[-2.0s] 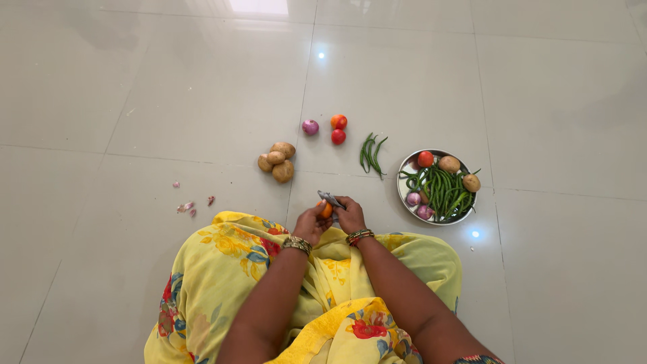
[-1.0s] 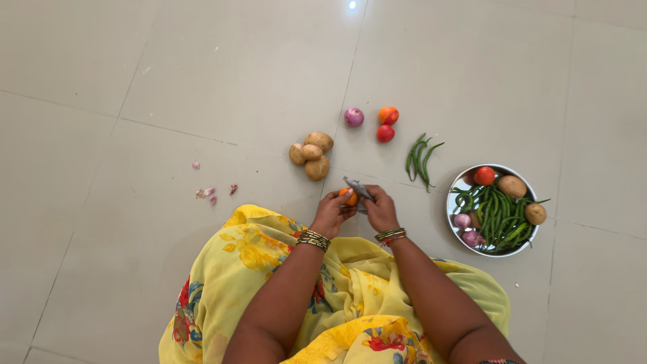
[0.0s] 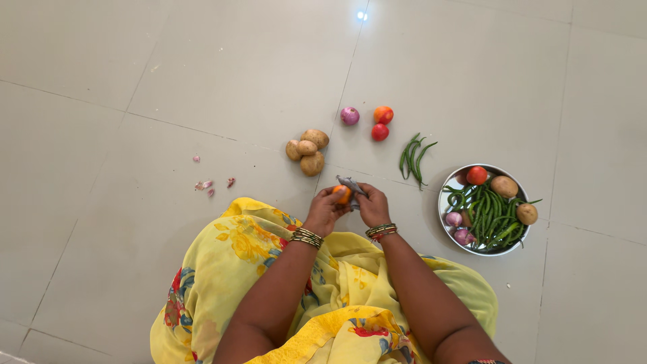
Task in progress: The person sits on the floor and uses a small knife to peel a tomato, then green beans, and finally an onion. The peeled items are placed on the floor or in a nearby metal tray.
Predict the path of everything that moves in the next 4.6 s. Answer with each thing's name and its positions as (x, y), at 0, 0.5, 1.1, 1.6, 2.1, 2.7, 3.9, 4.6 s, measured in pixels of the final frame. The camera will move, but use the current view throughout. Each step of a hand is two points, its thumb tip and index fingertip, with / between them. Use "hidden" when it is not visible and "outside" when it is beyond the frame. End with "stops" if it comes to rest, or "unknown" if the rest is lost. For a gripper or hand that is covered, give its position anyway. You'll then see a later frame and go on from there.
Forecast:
small orange tomato: (342, 194) (295, 183) (353, 200) (363, 187) (349, 190) (358, 190) (375, 190) (363, 181)
small grey cloth: (351, 187) (350, 190) (358, 188) (371, 176) (359, 180) (361, 182) (369, 201) (362, 189)
left hand: (340, 189)/(339, 189) (290, 175)/(294, 177) (348, 190)/(354, 195) (360, 176)/(363, 178) (348, 177)/(350, 181) (368, 187)/(353, 188) (223, 180)/(214, 173) (223, 167)/(206, 158)
right hand: (356, 193)/(352, 186) (357, 192)/(354, 186) (362, 194)/(358, 187) (373, 182)/(373, 173) (362, 187)/(361, 178) (354, 205)/(364, 185) (369, 193)/(375, 183) (355, 186)/(361, 180)

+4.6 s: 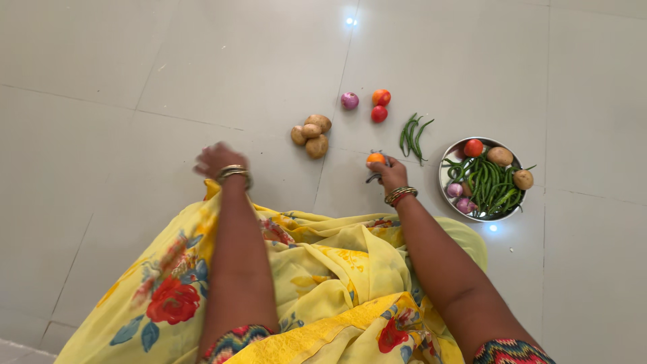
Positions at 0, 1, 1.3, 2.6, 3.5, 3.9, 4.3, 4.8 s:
small orange tomato: (376, 160) (353, 163) stops
small grey cloth: (376, 168) (358, 150) (358, 150) (359, 151) stops
left hand: (235, 155)/(217, 147) (349, 157)/(353, 157) (346, 156)/(349, 155) (353, 158)/(356, 156) (354, 160)/(354, 158) (352, 158)/(353, 156) (348, 155)/(354, 158) (355, 161)/(355, 155)
right hand: (369, 164)/(374, 159) (365, 155)/(361, 149) (364, 154)/(359, 149) (367, 154)/(360, 149) (369, 155)/(364, 150) stops

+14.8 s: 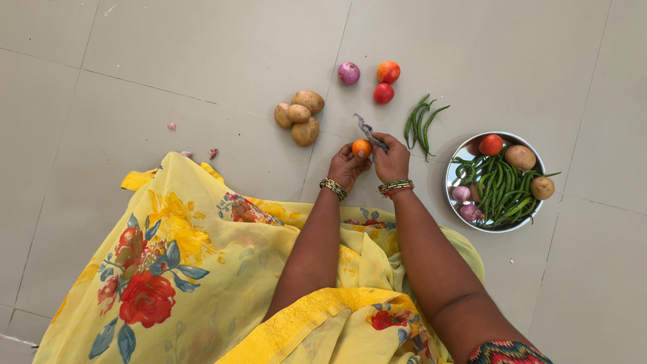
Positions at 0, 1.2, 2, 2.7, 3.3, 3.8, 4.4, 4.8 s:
small grey cloth: (371, 135) (377, 140) (376, 150) stops
left hand: (362, 151)/(362, 144) (350, 145)/(357, 143) (353, 147)/(355, 140) (357, 148)/(360, 144) stops
right hand: (376, 145)/(374, 135) (381, 146)/(386, 125) (380, 152)/(380, 139) (377, 145)/(376, 138) (375, 148)/(373, 140) (374, 146)/(372, 139) (376, 150)/(376, 145) (377, 150)/(375, 144)

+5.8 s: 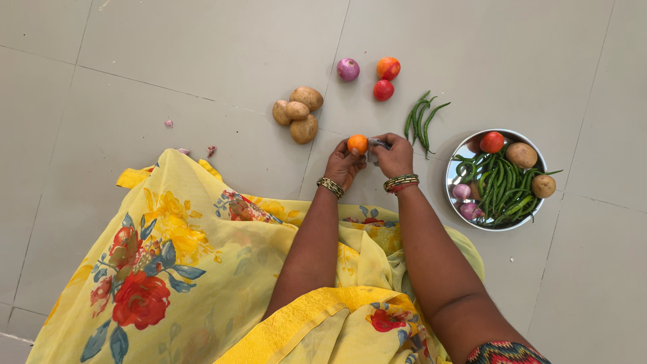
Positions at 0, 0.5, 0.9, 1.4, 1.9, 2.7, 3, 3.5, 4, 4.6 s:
small orange tomato: (357, 145) (356, 148) (355, 148) (381, 100) (406, 77) (391, 80) stops
small grey cloth: (375, 147) (375, 145) (375, 146) (392, 139) (381, 148) hidden hidden (366, 150) (422, 170) hidden
small bunch of green chillies: (421, 120) (421, 120) (421, 120) (421, 120) (421, 120) (430, 113) (428, 114) (412, 138) stops
left hand: (356, 148)/(358, 141) (360, 154)/(357, 143) (357, 150)/(354, 141) (395, 110)/(381, 84) (414, 84)/(412, 62) (442, 105)/(438, 78) (449, 98)/(444, 70) (302, 52)/(293, 18) (143, 131)/(133, 99) (294, 179)/(293, 161)
right hand: (374, 147)/(372, 142) (371, 146)/(371, 140) (370, 146)/(369, 141) (397, 134)/(401, 128) (375, 145)/(373, 139) (366, 148)/(372, 151) (362, 148)/(364, 150) (370, 146)/(372, 138) (429, 152)/(429, 160) (465, 202)/(482, 199)

